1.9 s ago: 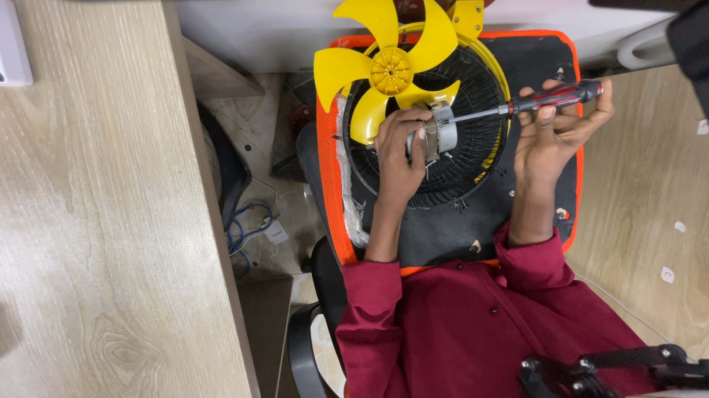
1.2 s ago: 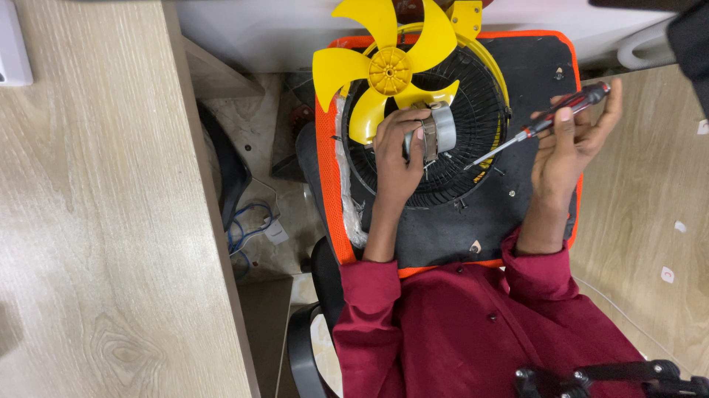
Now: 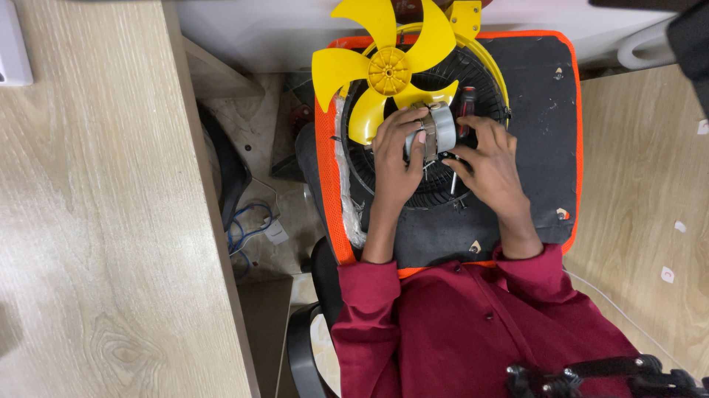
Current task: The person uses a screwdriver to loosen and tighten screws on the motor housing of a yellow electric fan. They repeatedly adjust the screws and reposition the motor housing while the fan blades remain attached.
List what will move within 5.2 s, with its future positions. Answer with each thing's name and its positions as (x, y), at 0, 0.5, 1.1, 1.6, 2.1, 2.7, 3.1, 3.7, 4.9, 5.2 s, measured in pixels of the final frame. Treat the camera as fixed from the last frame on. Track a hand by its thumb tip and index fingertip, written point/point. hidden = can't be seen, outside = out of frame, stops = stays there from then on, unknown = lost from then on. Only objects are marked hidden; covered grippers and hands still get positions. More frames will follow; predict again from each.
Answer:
long metal screw: (448, 156) (448, 155) (450, 153) (464, 141) (479, 127) hidden hidden hidden (464, 136) (460, 143)
left hand: (423, 135)/(421, 124) (423, 135)/(421, 124) (424, 136)/(422, 124) (424, 135)/(422, 124) (424, 135)/(420, 123) (404, 166)/(410, 134) (417, 163)/(414, 114) (439, 147)/(404, 131) (445, 156)/(466, 140) (444, 152)/(455, 136)
right hand: (446, 165)/(452, 153) (447, 161)/(452, 153) (456, 157)/(459, 149) (458, 151)/(456, 146) (492, 122)/(493, 116) (464, 128)/(450, 115) (469, 138)/(452, 119) (475, 131)/(458, 122) (466, 143)/(473, 128) (463, 146)/(462, 136)

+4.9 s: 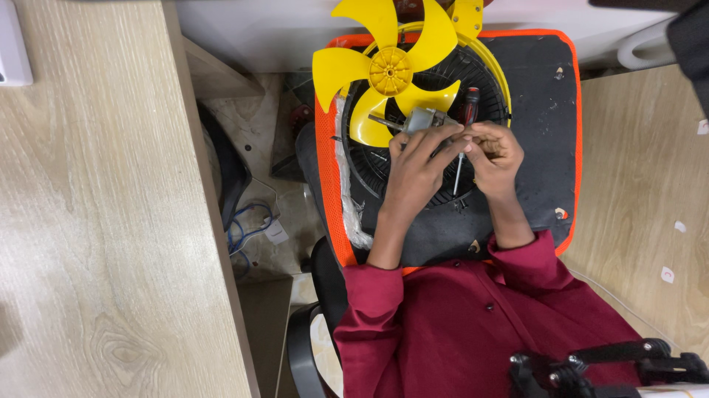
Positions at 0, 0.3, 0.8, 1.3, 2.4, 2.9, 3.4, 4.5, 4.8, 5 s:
long metal screw: (465, 135) (461, 141) (454, 150) (452, 151) (455, 150) (451, 148) hidden (457, 128) (451, 102) (458, 102)
left hand: (446, 155)/(467, 138) (445, 150)/(456, 135) (450, 153)/(449, 143) (446, 152)/(449, 143) (448, 154)/(449, 143) (446, 153)/(447, 142) (442, 149)/(444, 139) (404, 117)/(400, 115) (408, 98)/(403, 99) (417, 89)/(419, 90)
right hand: (466, 141)/(474, 127) (464, 144)/(463, 135) (458, 149)/(457, 140) (451, 154)/(454, 146) (445, 152)/(452, 142) (446, 150)/(450, 141) (441, 154)/(444, 147) (459, 131)/(461, 126) (460, 107)/(461, 102) (466, 105)/(469, 98)

